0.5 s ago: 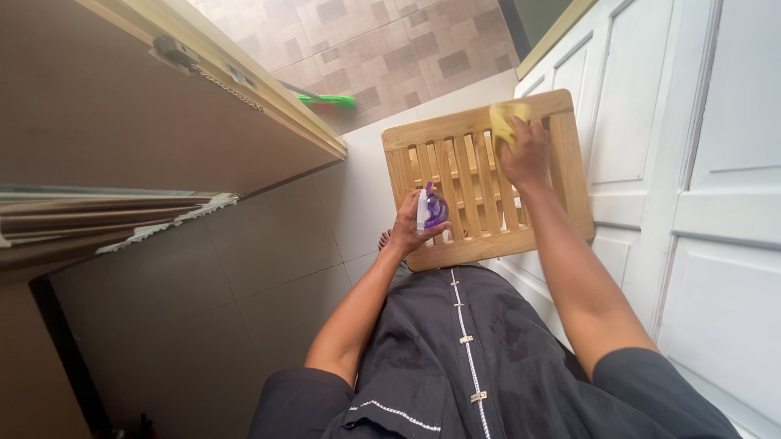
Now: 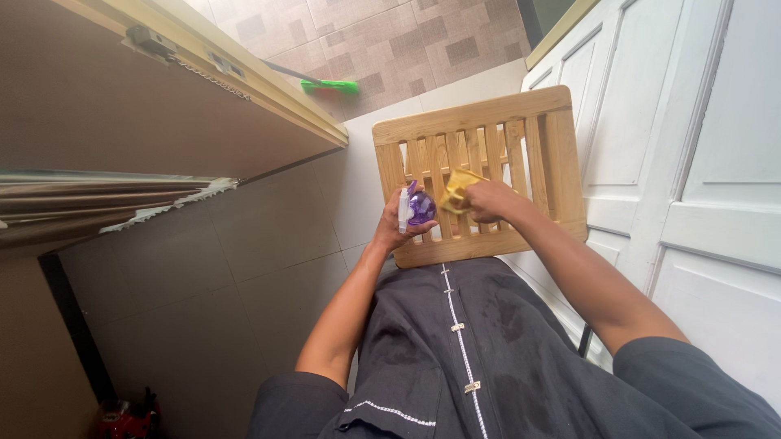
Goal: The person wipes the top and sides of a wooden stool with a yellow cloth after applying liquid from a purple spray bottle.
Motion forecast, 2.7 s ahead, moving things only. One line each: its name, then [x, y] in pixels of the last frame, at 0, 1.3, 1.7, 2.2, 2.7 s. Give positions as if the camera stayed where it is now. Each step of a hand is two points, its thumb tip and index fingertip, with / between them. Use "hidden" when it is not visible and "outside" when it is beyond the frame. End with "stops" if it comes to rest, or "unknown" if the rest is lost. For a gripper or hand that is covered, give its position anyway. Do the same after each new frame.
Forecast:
yellow cloth: [459, 190] [568, 98] [490, 207] [513, 125] [548, 199]
right hand: [474, 208]/[458, 207] [559, 126]/[566, 97] [485, 176]/[491, 176] [517, 126]/[526, 126] [556, 184]/[559, 188]

